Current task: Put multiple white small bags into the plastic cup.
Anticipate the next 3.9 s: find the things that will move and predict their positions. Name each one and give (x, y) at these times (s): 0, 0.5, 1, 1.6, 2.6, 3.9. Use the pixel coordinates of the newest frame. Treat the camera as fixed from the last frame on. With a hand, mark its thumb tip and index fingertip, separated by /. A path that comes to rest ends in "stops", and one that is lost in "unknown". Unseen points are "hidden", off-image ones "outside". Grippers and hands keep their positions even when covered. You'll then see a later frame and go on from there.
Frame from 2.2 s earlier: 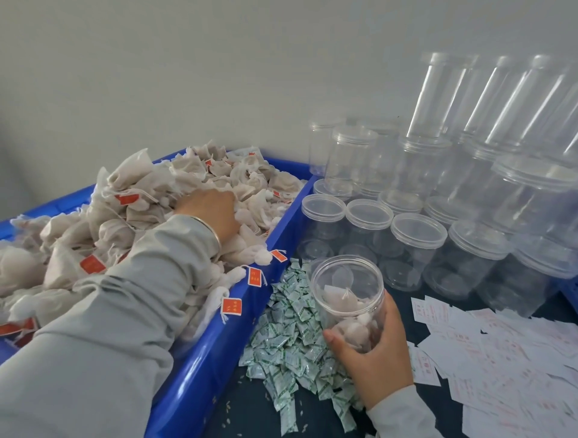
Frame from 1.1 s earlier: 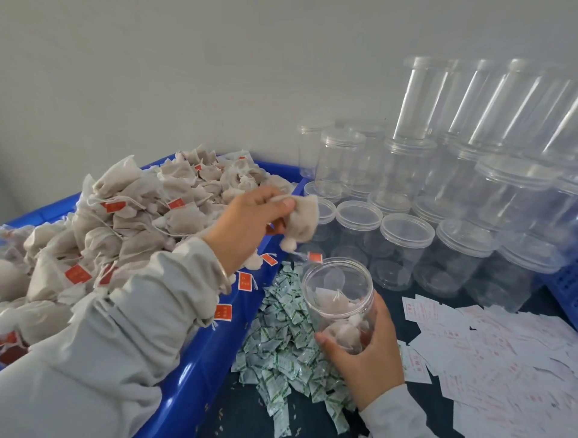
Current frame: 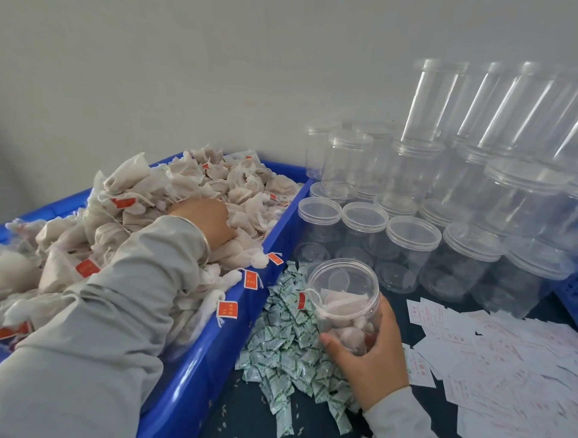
white tea bag with red tag: hidden hidden (275, 182) (344, 305) (347, 308) hidden
left hand: (232, 224)/(220, 213) (217, 185)/(231, 185) (262, 168)/(265, 165) (352, 276)/(356, 275) (360, 288)/(375, 283) (383, 311)/(355, 247)
right hand: (312, 345)/(357, 287) (312, 345)/(357, 289) (311, 346)/(358, 287) (313, 343)/(359, 286) (314, 342)/(363, 284) (408, 356)/(404, 341)

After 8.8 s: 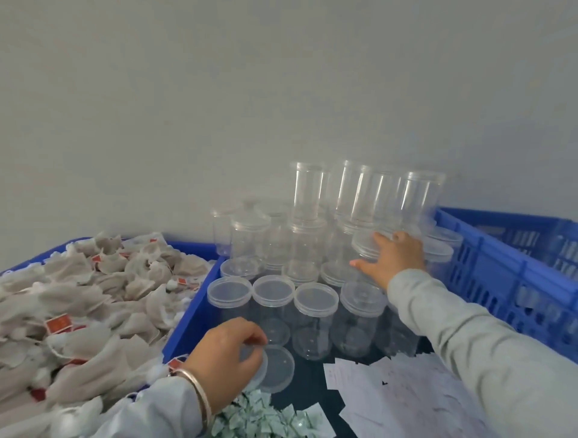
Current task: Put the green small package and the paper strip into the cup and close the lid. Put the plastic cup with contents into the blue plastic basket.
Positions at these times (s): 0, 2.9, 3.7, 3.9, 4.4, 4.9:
clear plastic cup: (372, 263) hidden (293, 403) (321, 368) (342, 352) (344, 351)
clear plastic screw lid: (372, 243) hidden (247, 428) (298, 365) (264, 371) (254, 356)
right hand: (349, 259)/(375, 232) (316, 386)/(318, 353) (321, 381)/(344, 346) (321, 407)/(343, 343) (334, 399)/(365, 342) (323, 391)/(372, 343)

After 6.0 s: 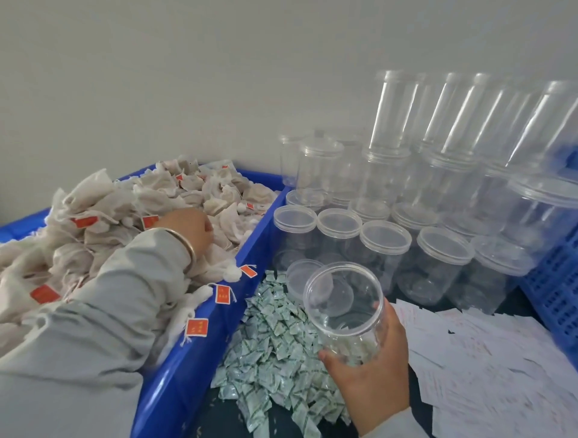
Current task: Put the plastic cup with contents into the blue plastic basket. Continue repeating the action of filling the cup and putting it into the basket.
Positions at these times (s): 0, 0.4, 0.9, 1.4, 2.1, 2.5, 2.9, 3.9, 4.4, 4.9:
clear plastic cup: (348, 314) (335, 303) (329, 319) (331, 323) (336, 318) (336, 320) (339, 320) (335, 318) (329, 322) (330, 322)
white tea bag with red tag: hidden hidden (217, 176) (320, 301) (330, 325) (331, 324) (332, 323) hidden hidden hidden
left hand: (208, 227)/(205, 224) (221, 238)/(210, 228) (216, 170)/(206, 165) (322, 306)/(342, 284) (231, 245)/(220, 241) (208, 242)/(209, 236) (203, 241)/(207, 238) (324, 293)/(340, 291) (230, 247)/(225, 237) (229, 232)/(227, 239)
right hand: (309, 364)/(366, 295) (290, 357)/(347, 286) (296, 366)/(345, 298) (302, 341)/(355, 293) (297, 366)/(349, 293) (296, 371)/(352, 296) (296, 371)/(347, 298) (370, 325)/(370, 303) (365, 307)/(361, 294) (367, 302)/(374, 291)

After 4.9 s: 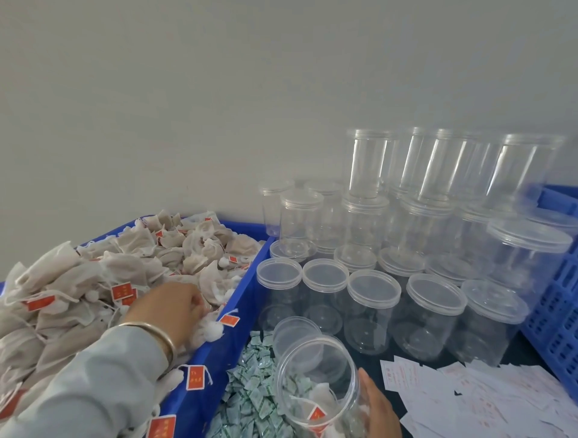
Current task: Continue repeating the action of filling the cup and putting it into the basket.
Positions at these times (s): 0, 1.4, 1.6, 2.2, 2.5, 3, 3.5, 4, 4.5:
clear plastic cup: (322, 394) hidden (347, 390) (338, 393) (331, 396) (314, 403) (323, 396) (318, 401) (318, 400)
white tea bag with red tag: (207, 323) hidden (345, 369) (340, 379) (333, 381) (322, 387) hidden hidden hidden
white tea bag with red tag: hidden hidden hidden (214, 283) (205, 267) (276, 310) (337, 402) (334, 408) (335, 407)
left hand: (207, 297)/(204, 305) (203, 316)/(196, 298) (201, 313)/(210, 318) (192, 266)/(196, 269) (174, 246)/(185, 251) (286, 323)/(293, 300) (308, 362)/(324, 343) (229, 315)/(214, 321) (201, 311)/(197, 312)

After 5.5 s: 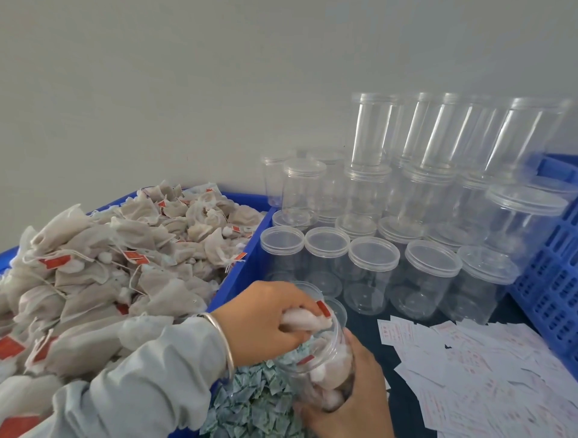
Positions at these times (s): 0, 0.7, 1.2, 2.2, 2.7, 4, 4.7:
clear plastic cup: (318, 359) (351, 339) (329, 342) (312, 331) (320, 357) (320, 353) (320, 352)
white tea bag with red tag: (304, 320) (355, 339) (332, 336) (316, 323) (326, 356) (323, 348) (324, 347)
small green packet: hidden hidden hidden (371, 358) (350, 355) stops
white printed paper strip: hidden hidden hidden hidden hidden (428, 351) (479, 332)
left hand: (314, 330)/(331, 313) (338, 330)/(327, 266) (354, 366)/(330, 275) (345, 343)/(318, 277) (351, 397)/(337, 310) (361, 388)/(343, 303) (358, 383)/(337, 302)
right hand: (288, 406)/(323, 327) (312, 395)/(343, 341) (271, 415)/(306, 317) (364, 351)/(360, 339) (373, 358)/(346, 347) (441, 372)/(446, 353) (464, 339)/(465, 343)

